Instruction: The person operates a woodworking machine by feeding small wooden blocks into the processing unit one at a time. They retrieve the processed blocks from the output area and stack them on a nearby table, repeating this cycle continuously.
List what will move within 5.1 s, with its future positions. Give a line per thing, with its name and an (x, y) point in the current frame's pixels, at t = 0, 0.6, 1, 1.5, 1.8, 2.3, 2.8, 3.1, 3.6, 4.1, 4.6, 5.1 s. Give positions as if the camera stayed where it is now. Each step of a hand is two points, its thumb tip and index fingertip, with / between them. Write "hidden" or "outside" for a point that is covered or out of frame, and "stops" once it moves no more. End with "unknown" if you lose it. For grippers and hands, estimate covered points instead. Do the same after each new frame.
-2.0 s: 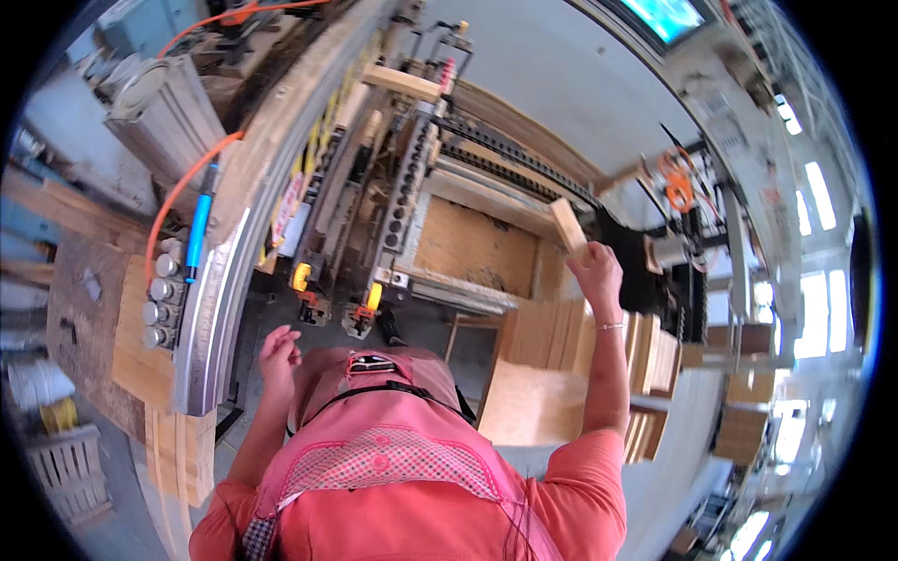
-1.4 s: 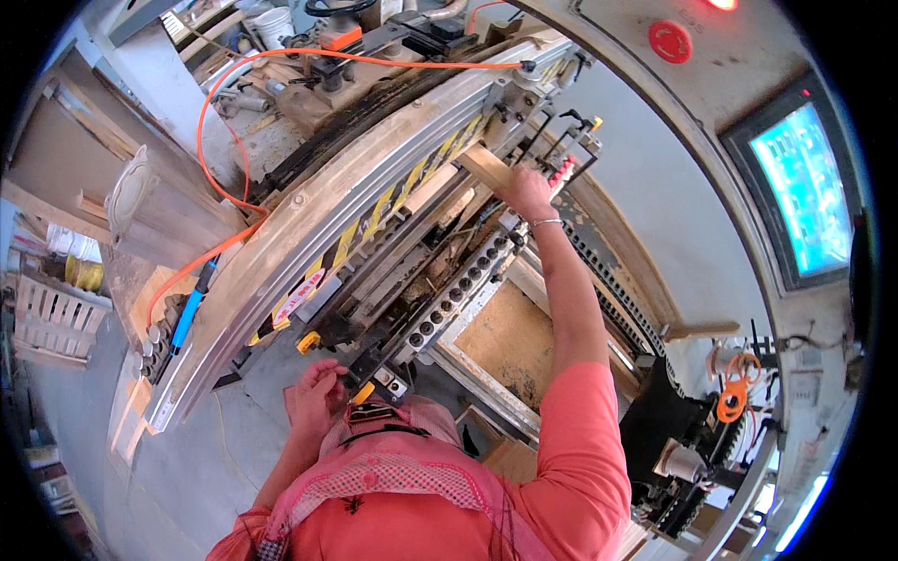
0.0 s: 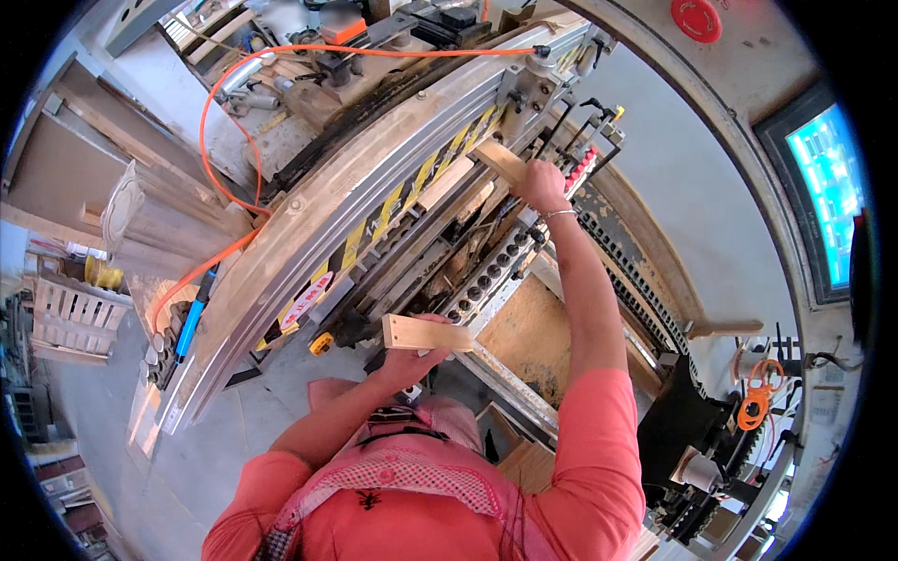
left hand: (449, 350)/(445, 324) (447, 348)/(445, 321) (446, 349)/(443, 321) (443, 346)/(439, 319) (443, 346)/(440, 317) (448, 346)/(445, 319) (442, 338)/(440, 315) (449, 335)/(447, 318) (447, 333)/(452, 324) (443, 331)/(438, 300) (437, 336)/(430, 301) (435, 336)/(429, 301)

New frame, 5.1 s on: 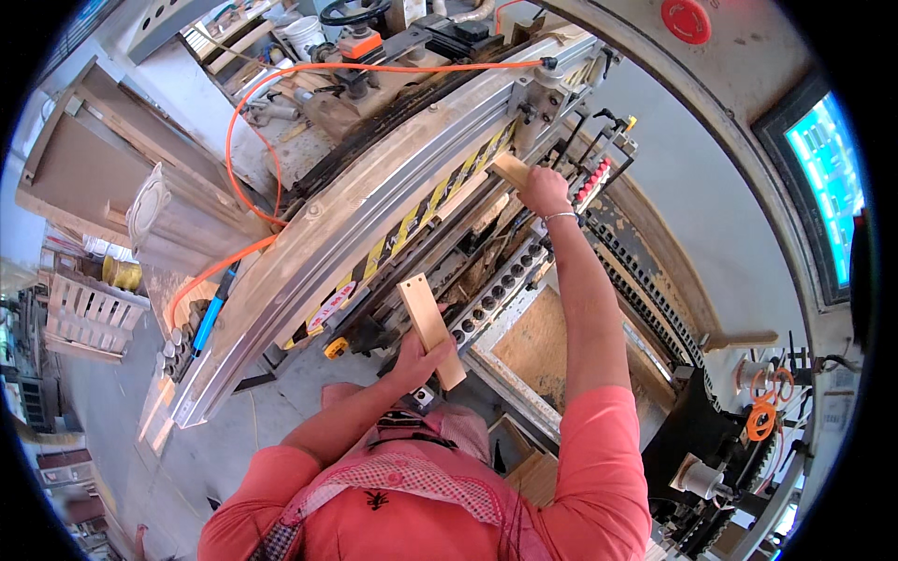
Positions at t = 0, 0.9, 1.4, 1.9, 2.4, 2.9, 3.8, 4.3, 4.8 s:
small wooden block: (431, 331) (433, 332) (434, 334) (433, 333) (437, 334) (432, 341) (209, 359) (227, 334) (224, 334)
small wooden block: (518, 174) (511, 177) (509, 178) (508, 177) (510, 178) (512, 180) (522, 203) stops
left hand: (448, 344)/(443, 310) (449, 344)/(445, 310) (448, 346)/(444, 310) (450, 346)/(445, 310) (453, 347)/(449, 314) (452, 359)/(449, 345) (211, 368)/(207, 360) (228, 344)/(224, 336) (227, 331)/(222, 326)
right hand: (528, 190)/(533, 183) (522, 198)/(529, 192) (527, 195)/(530, 192) (521, 197)/(528, 192) (519, 198)/(529, 191) (518, 198)/(531, 185) (517, 318)/(533, 302) (522, 414)/(535, 400) (506, 437)/(519, 429)

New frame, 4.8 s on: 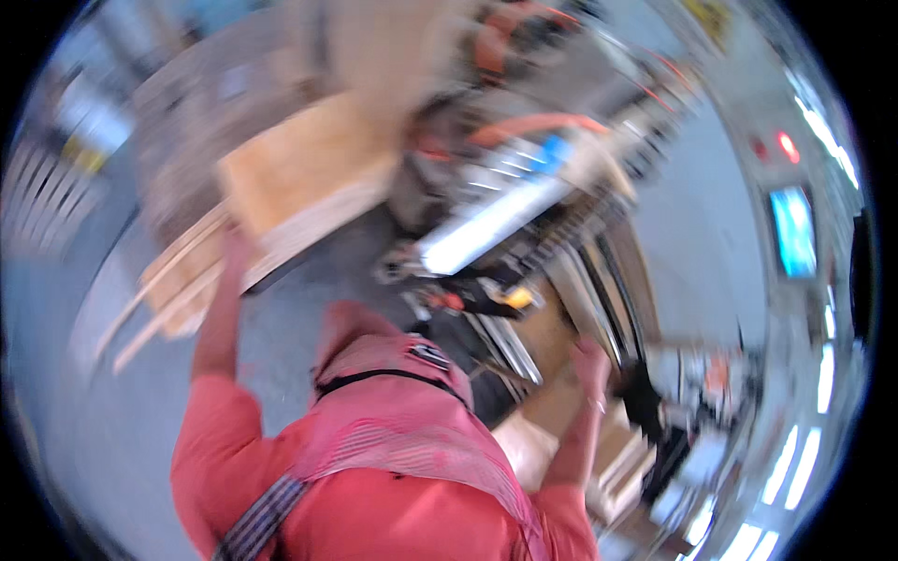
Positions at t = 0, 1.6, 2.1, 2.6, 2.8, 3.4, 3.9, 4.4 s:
small wooden block: (617, 180) (617, 180) (593, 161) (584, 239) (560, 252) (555, 267) (555, 265) (561, 261)
small wooden block: hidden (641, 231) (591, 155) (592, 231) (584, 236) (596, 168) stops
left hand: (247, 229)/(240, 222) (461, 300)/(466, 282) (500, 284)/(502, 270) (580, 234)/(574, 220) (563, 246)/(560, 239) (549, 272)/(548, 268) (549, 271)/(547, 263) (555, 270)/(554, 267)
right hand: (574, 351)/(579, 347) (640, 248)/(650, 249) (596, 177)/(597, 175) (592, 261)/(594, 247) (588, 268)/(592, 257) (602, 187)/(608, 186) stops

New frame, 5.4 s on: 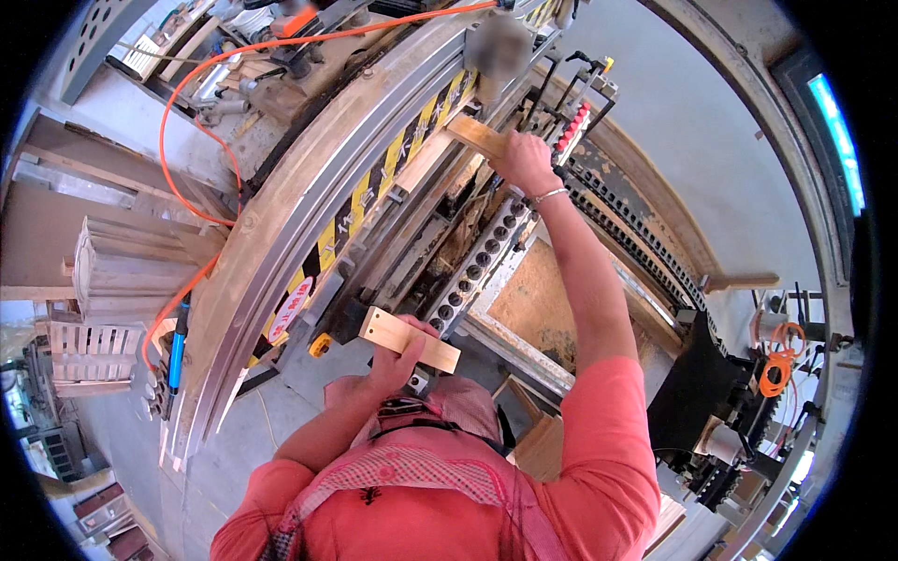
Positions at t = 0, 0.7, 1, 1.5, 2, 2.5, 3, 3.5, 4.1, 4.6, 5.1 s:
left hand: (421, 338)/(420, 327) (421, 337)/(419, 326) (421, 337)/(421, 326) (420, 337)/(419, 325) (421, 337)/(420, 326) (421, 338)/(421, 326) (423, 339)/(421, 326) (421, 339)/(420, 325) (419, 333)/(428, 326) (445, 334)/(441, 332) (443, 334)/(439, 332)

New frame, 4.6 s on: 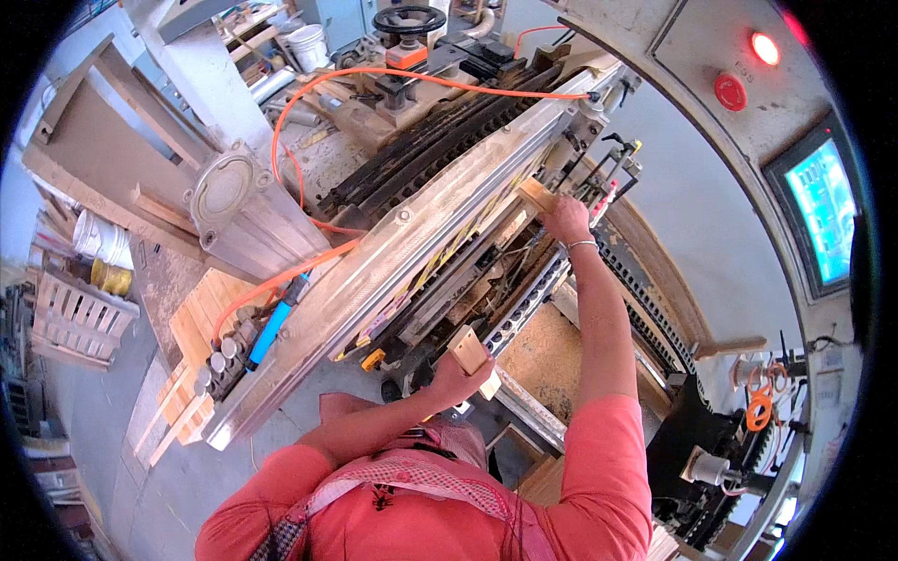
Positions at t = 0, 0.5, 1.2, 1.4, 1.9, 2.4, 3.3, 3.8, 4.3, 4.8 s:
small wooden block: (474, 362) (470, 362) (465, 363) (465, 362) (466, 363) (464, 363) (461, 366) (444, 383) (244, 420) (224, 352)
left hand: (489, 362)/(485, 360) (487, 363)/(484, 361) (482, 363)/(481, 362) (483, 362)/(480, 361) (483, 364)/(480, 360) (481, 364)/(479, 360) (480, 364)/(477, 360) (459, 382)/(456, 373) (241, 422)/(236, 412) (219, 354)/(222, 351)
right hand: (539, 214)/(553, 208) (537, 217)/(552, 209) (537, 215)/(546, 211) (536, 213)/(546, 210) (535, 212)/(549, 208) (546, 210)/(555, 204) (540, 209)/(551, 204) (542, 202)/(557, 200) (532, 237)/(545, 215) (541, 382)/(550, 364)

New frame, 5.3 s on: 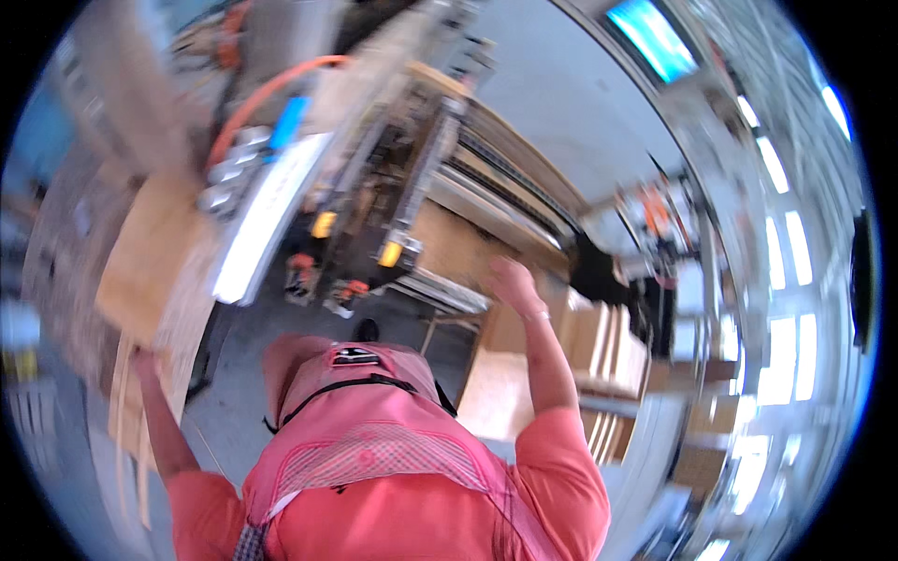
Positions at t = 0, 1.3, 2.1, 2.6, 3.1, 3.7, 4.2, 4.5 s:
small wooden block: (438, 80) (438, 80) (438, 80) (431, 84) (423, 167) (418, 173) (442, 191) (432, 188)
small wooden block: hidden (603, 320) (445, 94) (431, 84) (437, 171) (430, 179) (450, 196) (461, 193)
left hand: (148, 339)/(143, 333) (243, 358)/(239, 344) (337, 291)/(335, 280) (374, 250)/(370, 242) (443, 188)/(435, 177) (435, 197)/(423, 185) (445, 208)/(432, 196) (435, 204)/(429, 192)
right hand: (486, 282)/(494, 271) (594, 325)/(611, 321) (449, 110)/(459, 96) (440, 103)/(446, 90) (451, 195)/(449, 182) (443, 207)/(432, 192) (452, 215)/(438, 200) (467, 207)/(447, 196)

